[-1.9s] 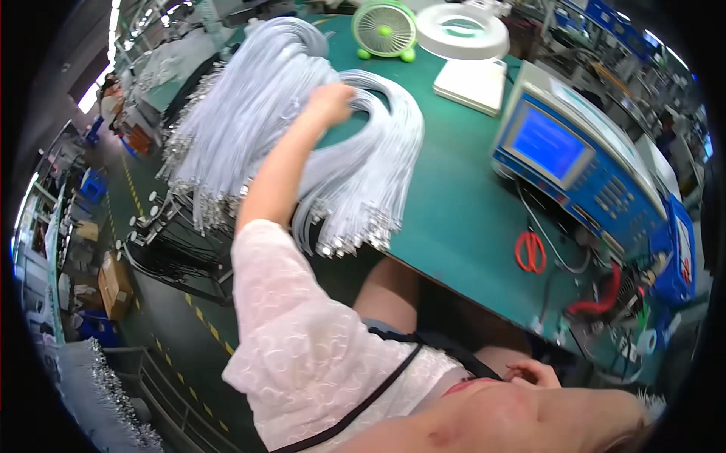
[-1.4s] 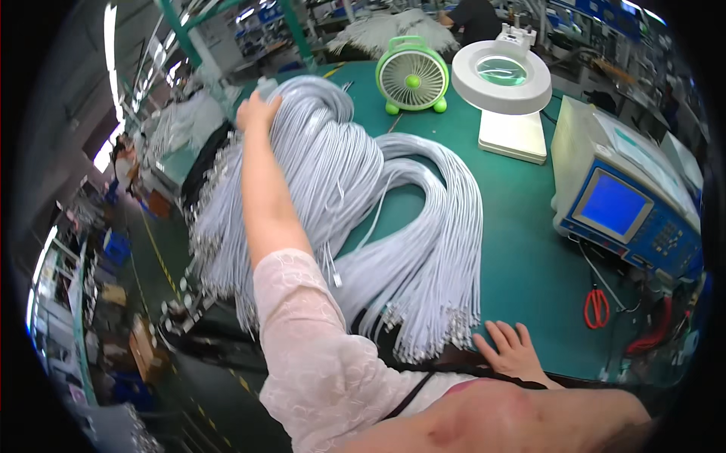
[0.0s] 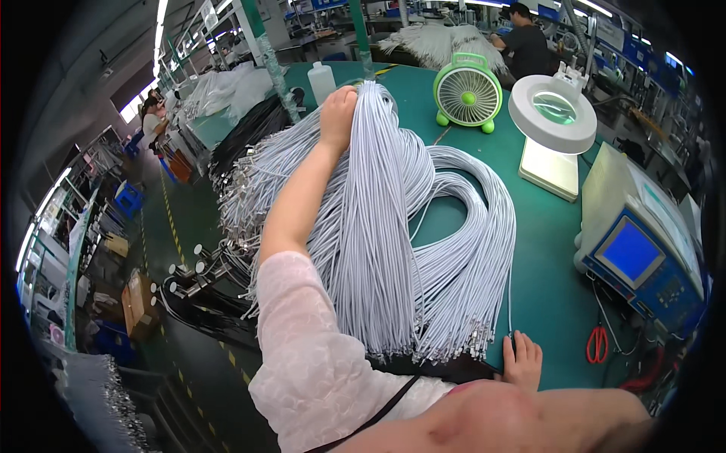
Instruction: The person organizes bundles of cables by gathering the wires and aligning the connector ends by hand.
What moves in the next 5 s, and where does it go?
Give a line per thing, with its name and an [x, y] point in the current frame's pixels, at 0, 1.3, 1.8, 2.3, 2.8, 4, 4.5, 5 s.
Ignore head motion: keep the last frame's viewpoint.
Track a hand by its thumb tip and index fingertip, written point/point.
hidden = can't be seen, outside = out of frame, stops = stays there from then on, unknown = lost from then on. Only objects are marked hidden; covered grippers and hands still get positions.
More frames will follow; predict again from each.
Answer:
bundle of white cables: [372, 159] [391, 209] [432, 192] [424, 245] [424, 245] hidden hidden hidden
bundle of white cables: hidden hidden [337, 213] [353, 211] [342, 175] hidden outside [477, 281]
left hand: [353, 106]/[353, 97] [390, 136]/[372, 108] [463, 229]/[446, 204] [355, 180]/[326, 148] [345, 160]/[343, 151] unknown
right hand: [503, 369]/[509, 340] [501, 363]/[510, 342] [497, 308]/[507, 276] [482, 337]/[486, 325] [483, 341]/[485, 335] unknown

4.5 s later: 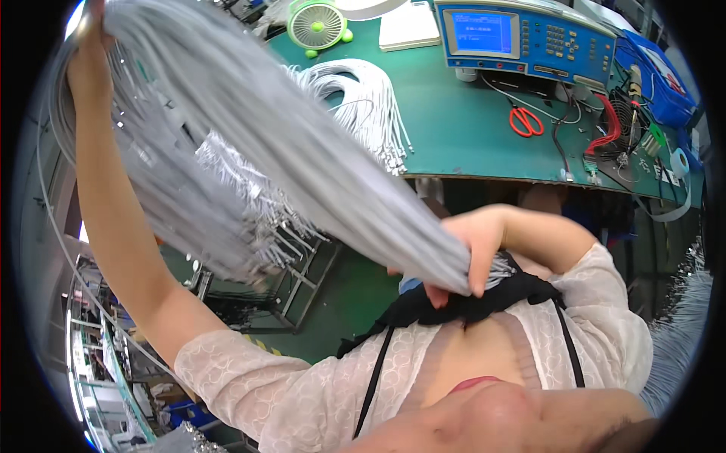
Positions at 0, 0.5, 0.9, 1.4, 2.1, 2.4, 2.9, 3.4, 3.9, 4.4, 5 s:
bundle of white cables: [233, 96] [343, 114] [355, 98] [360, 107] [345, 89] [337, 104] [343, 111] [352, 110] [349, 108] [345, 99] [360, 93]
right hand: [481, 300]/[428, 291] [465, 221]/[433, 223] [483, 138]/[463, 143] [469, 143]/[457, 132] [452, 211]/[441, 211] [450, 207]/[442, 212] [440, 169]/[422, 164] [451, 143]/[439, 136] [448, 134]/[445, 131] [446, 144]/[443, 141] [494, 100]/[497, 101]

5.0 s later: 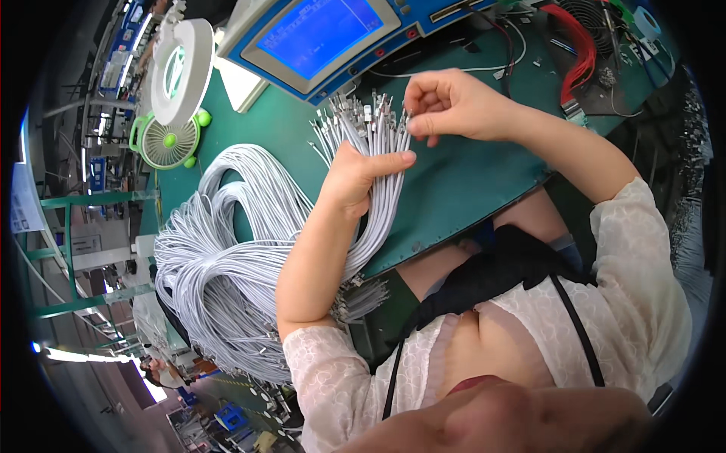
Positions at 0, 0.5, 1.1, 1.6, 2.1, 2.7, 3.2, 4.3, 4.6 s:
bundle of white cables: [252, 256] [267, 230] [272, 230] stops
right hand: [412, 128]/[416, 121] [425, 121]/[422, 111] [427, 119]/[419, 110] [427, 124]/[418, 111] [428, 99]/[419, 92] [425, 126]/[414, 110] [427, 128]/[410, 106] [429, 132]/[408, 110] [428, 123]/[413, 108]

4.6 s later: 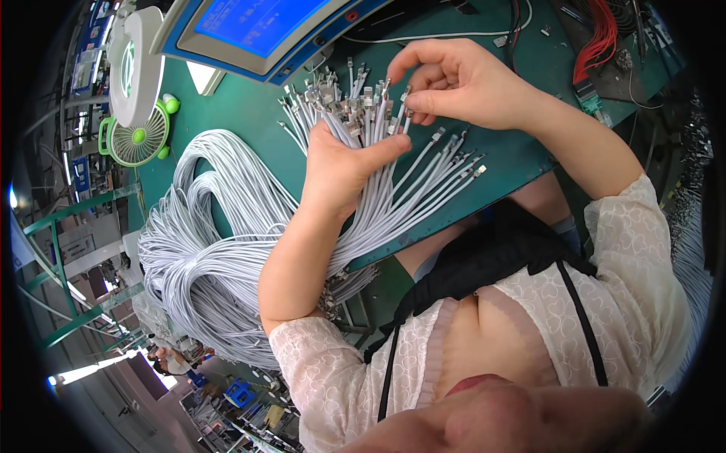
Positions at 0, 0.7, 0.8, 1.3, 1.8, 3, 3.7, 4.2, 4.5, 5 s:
left hand: [409, 143]/[391, 107] [407, 146]/[391, 119] [404, 149]/[384, 132] [408, 146]/[395, 117] [396, 138]/[386, 109] [396, 133]/[380, 100] [416, 140]/[405, 113] [406, 136]/[392, 107] [409, 141]/[396, 113] [409, 141]/[398, 112]
right hand: [413, 104]/[393, 85] [409, 94]/[393, 80] [408, 94]/[393, 82] [413, 122]/[380, 91] [411, 108]/[389, 88] [409, 107]/[385, 81] [405, 92]/[395, 80] [412, 95]/[403, 85] [412, 115]/[390, 95] [409, 99]/[392, 88]

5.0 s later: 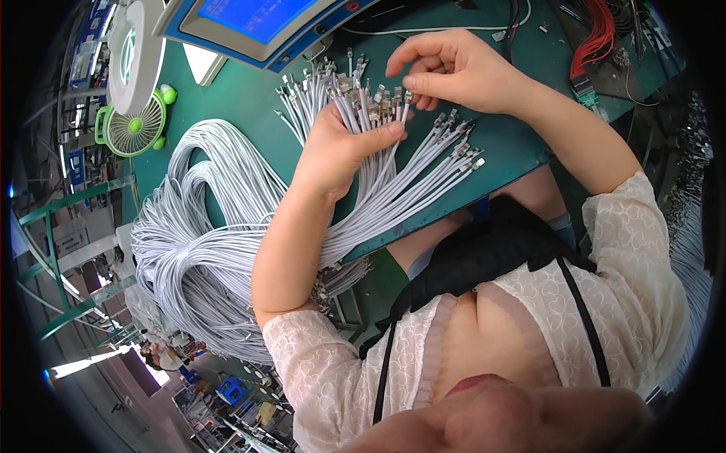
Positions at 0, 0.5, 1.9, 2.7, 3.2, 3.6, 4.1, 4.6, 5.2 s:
left hand: [406, 128]/[396, 101] [405, 126]/[388, 96] [407, 141]/[395, 108] [397, 142]/[396, 105] [403, 143]/[396, 115] [414, 142]/[398, 111] [409, 138]/[396, 116] [392, 131]/[380, 101] [403, 132]/[387, 105]
right hand: [407, 88]/[390, 76] [409, 105]/[389, 90] [414, 114]/[385, 90] [407, 115]/[380, 86] [413, 122]/[380, 87] [415, 114]/[379, 77] [415, 115]/[388, 87] [411, 111]/[375, 81] [410, 103]/[378, 79]

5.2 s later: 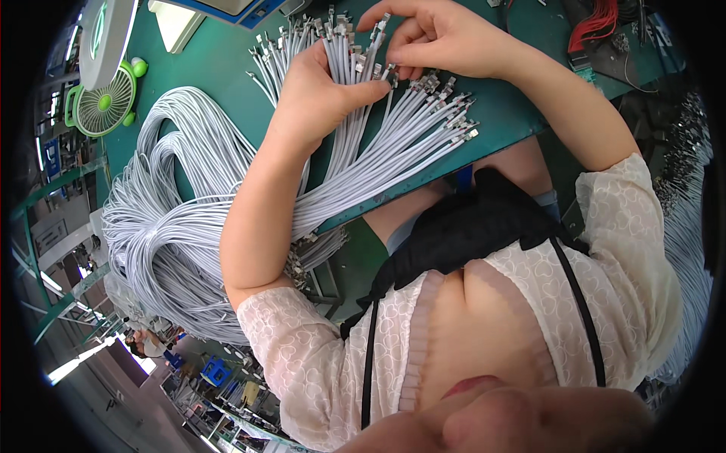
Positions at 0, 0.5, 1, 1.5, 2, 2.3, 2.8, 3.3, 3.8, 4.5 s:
left hand: [386, 90]/[370, 62] [382, 90]/[370, 62] [382, 72]/[370, 53] [386, 70]/[377, 51] [390, 83]/[376, 59] [384, 90]/[370, 65] [388, 84]/[378, 64] [390, 86]/[376, 67] [392, 91]/[376, 64] [384, 89]/[370, 51]
right hand: [398, 57]/[362, 33] [393, 64]/[356, 31] [390, 38]/[367, 15] [391, 24]/[372, 9] [387, 56]/[362, 31] [396, 66]/[365, 38] [393, 57]/[370, 40] [399, 56]/[365, 38] [401, 65]/[363, 30] [395, 46]/[367, 26]

